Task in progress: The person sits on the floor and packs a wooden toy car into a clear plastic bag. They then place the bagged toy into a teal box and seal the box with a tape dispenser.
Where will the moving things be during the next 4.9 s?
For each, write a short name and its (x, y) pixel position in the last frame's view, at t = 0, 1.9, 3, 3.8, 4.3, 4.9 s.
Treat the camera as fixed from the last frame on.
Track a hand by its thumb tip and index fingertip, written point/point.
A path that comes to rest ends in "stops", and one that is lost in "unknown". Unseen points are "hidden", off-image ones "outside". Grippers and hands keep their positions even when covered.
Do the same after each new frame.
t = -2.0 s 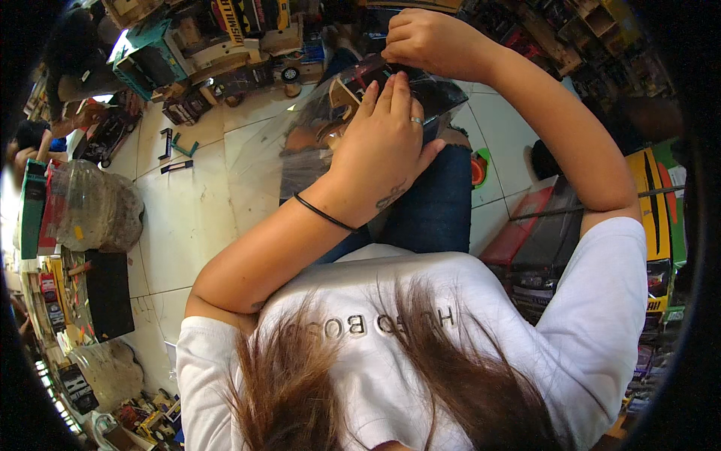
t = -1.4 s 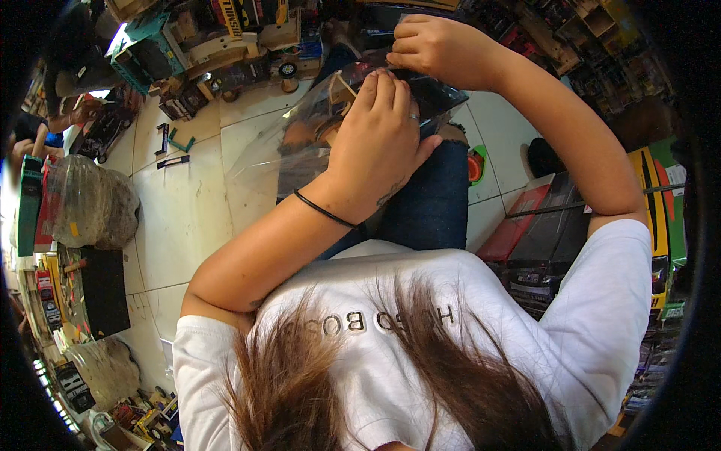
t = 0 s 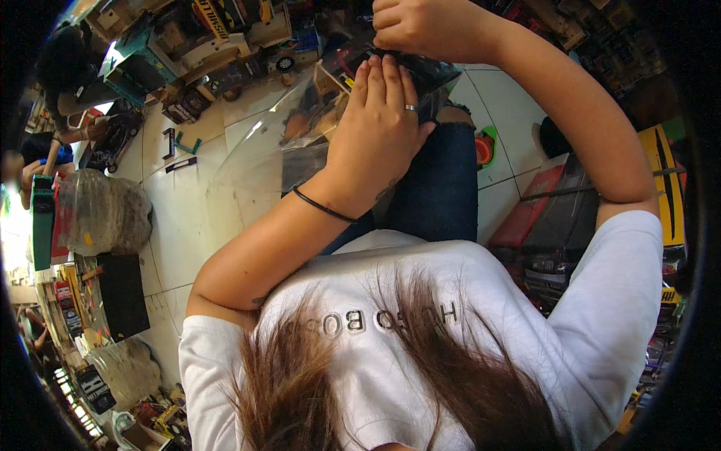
wooden toy bus in clear plastic bag: (347, 90) (406, 91) (412, 96) (386, 63) (352, 87) (351, 91)
green and orange tape dispenser: (484, 148) (484, 148) (484, 148) (486, 149) outside outside
left hand: (426, 122)/(399, 66) (419, 117)/(396, 72) (399, 111)/(396, 75) (402, 116)/(397, 83) (404, 116)/(399, 81) (404, 116)/(401, 79)
right hand: (401, 54)/(403, 48) (401, 64)/(400, 59) (402, 66)/(402, 60) (477, 156)/(484, 171) (563, 22)/(551, 3) outside

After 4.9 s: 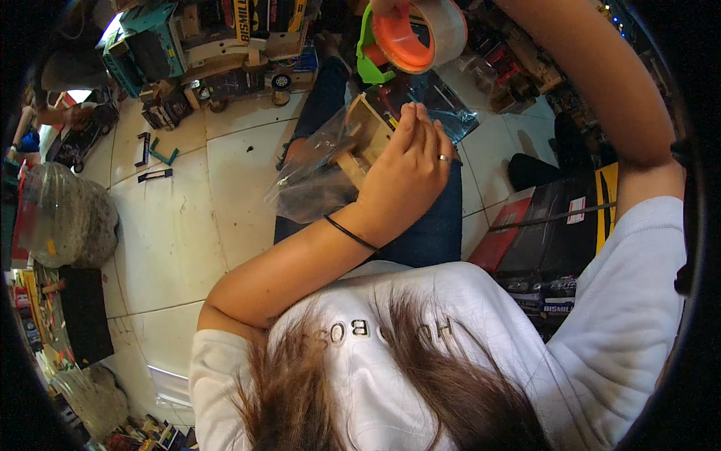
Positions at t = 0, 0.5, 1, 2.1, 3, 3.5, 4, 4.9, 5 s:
wooden toy bus in clear plastic bag: (381, 126) (377, 135) (395, 120) (432, 123) (398, 145) (453, 97) (398, 153) (369, 172) (366, 173)
green and orange tape dispenser: (408, 39) (502, 147) (498, 214) (452, 174) hidden hidden hidden hidden hidden
left hand: (429, 157)/(431, 123) (430, 160)/(432, 130) (436, 160)/(431, 129) (442, 148)/(421, 74) outside outside (232, 83)/(230, 99) (362, 139)/(352, 134) (363, 134)/(353, 136)
right hand: (406, 16)/(400, 18) (540, 173)/(513, 114) (516, 252)/(515, 208) (453, 178)/(474, 172) (378, 234)/(427, 185) (442, 177)/(485, 158) (491, 108)/(487, 106) (394, 129)/(394, 123) (388, 130)/(389, 122)

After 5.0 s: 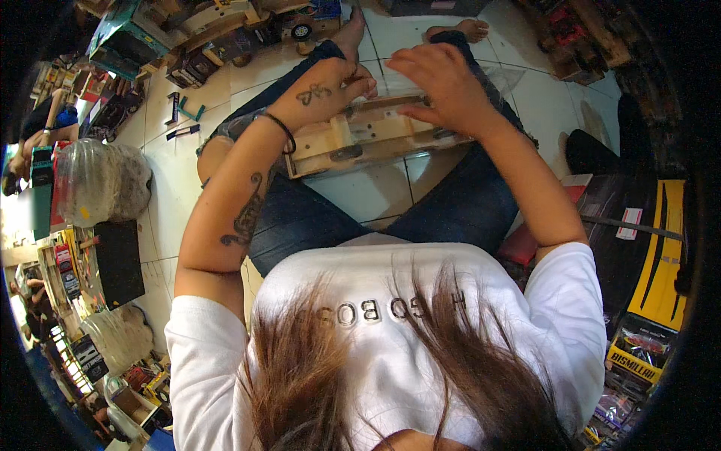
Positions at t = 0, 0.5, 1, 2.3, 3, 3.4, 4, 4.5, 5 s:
wooden toy bus in clear plastic bag: (377, 133) (376, 136) (381, 133) (396, 118) (381, 136) (386, 136) (373, 135) (393, 136) (375, 139)
left hand: (373, 88)/(365, 89) (379, 92)/(370, 98) (377, 96)/(362, 77) (324, 54)/(359, 66) (234, 163)/(228, 149) (365, 118)/(364, 102) (294, 143)/(284, 137) (376, 112)/(369, 104) (370, 107)/(363, 110)
right hand: (403, 83)/(406, 74) (389, 101)/(388, 85) (465, 79)/(470, 74) (486, 69)/(478, 61) (529, 84)/(525, 72) (407, 108)/(405, 100) (393, 109)/(393, 105) (405, 105)/(406, 99) (407, 115)/(400, 96)

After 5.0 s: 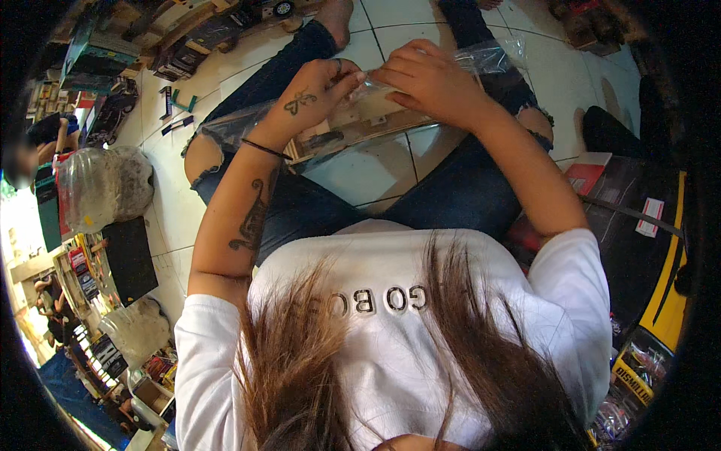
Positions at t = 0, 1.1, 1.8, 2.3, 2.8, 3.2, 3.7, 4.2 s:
wooden toy bus in clear plastic bag: (366, 118) (371, 112) (382, 100) (444, 113) (384, 78) (366, 109) (365, 114) (361, 114)
left hand: (357, 83)/(351, 86) (381, 80)/(371, 82) (388, 68)/(375, 74) outside (350, 49)/(336, 9) (302, 94)/(293, 90) (186, 104)/(182, 95) (362, 60)/(360, 64)
right hand: (401, 89)/(391, 68) (393, 75)/(394, 68) (423, 69)/(433, 64) (403, 32)/(422, 7) (444, 32)/(422, 21) (431, 63)/(413, 52) (528, 33)/(530, 19) (392, 65)/(396, 52)

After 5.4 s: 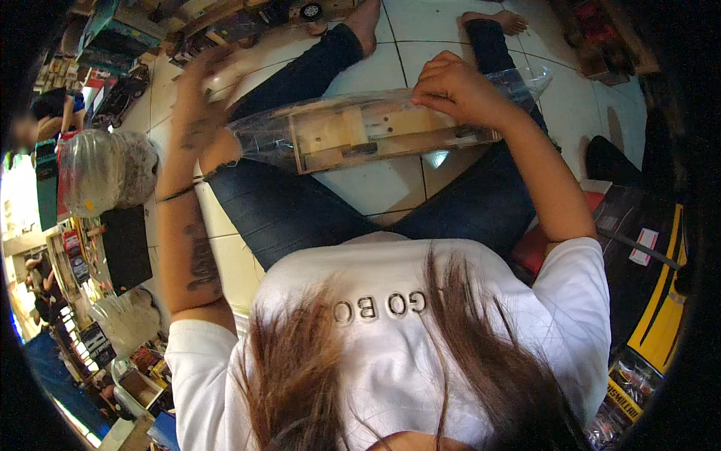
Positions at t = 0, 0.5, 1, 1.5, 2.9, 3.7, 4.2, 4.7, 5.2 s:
wooden toy bus in clear plastic bag: (381, 130) (382, 134) (408, 123) (385, 129) (405, 126) (378, 130) (401, 131) (406, 125) (407, 125)
left hand: (258, 84)/(251, 62) (395, 95)/(391, 101) (392, 108)/(387, 103) (293, 127)/(290, 125) (395, 113)/(389, 114) (259, 123)/(247, 118) (395, 116)/(386, 114) (400, 115)/(389, 115) (403, 115)/(391, 115)
right hand: (419, 104)/(423, 98) (417, 106)/(413, 92) (506, 91)/(509, 85) (415, 112)/(413, 103) (507, 87)/(512, 86) (402, 117)/(406, 112) (432, 113)/(432, 103) (498, 113)/(487, 90) (503, 116)/(500, 108)

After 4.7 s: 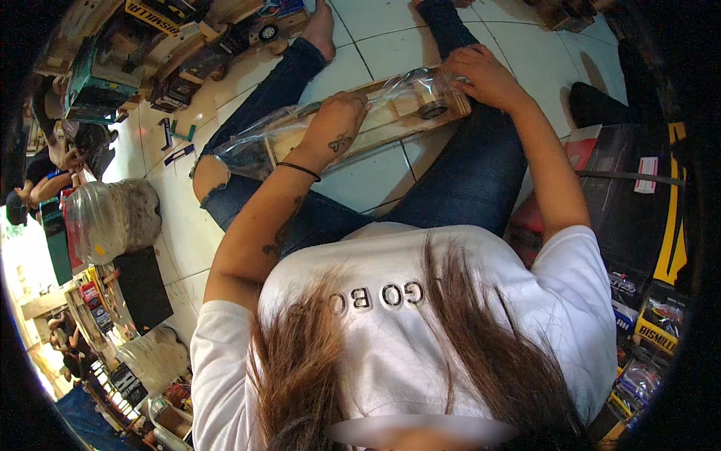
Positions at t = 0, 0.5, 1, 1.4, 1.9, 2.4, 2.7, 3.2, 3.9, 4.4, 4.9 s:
wooden toy bus in clear plastic bag: (377, 116) (379, 117) (363, 120) (354, 122) (369, 103) (356, 92) (358, 92) (359, 103) (367, 109) (375, 102) (375, 102)
green and orange tape dispenser: hidden hidden hidden hidden hidden hidden (532, 98) (350, 53) (375, 54) (426, 168) (408, 153)
left hand: (368, 107)/(359, 111) (370, 107)/(360, 110) (348, 120)/(341, 111) (314, 118)/(308, 94) (361, 94)/(354, 98) (349, 85)/(344, 90) (353, 83)/(347, 91) (360, 96)/(360, 90) (376, 101)/(374, 95) (370, 98)/(368, 97) (368, 95)/(363, 95)
right hand: (465, 83)/(448, 63) (471, 84)/(467, 78) (378, 109)/(380, 103) (381, 106)/(383, 101) (525, 99)/(536, 92) (493, 90)/(486, 91) (521, 82)/(514, 79) (349, 39)/(346, 26) (363, 46)/(366, 32) (434, 176)/(433, 143) (413, 180)/(411, 150)

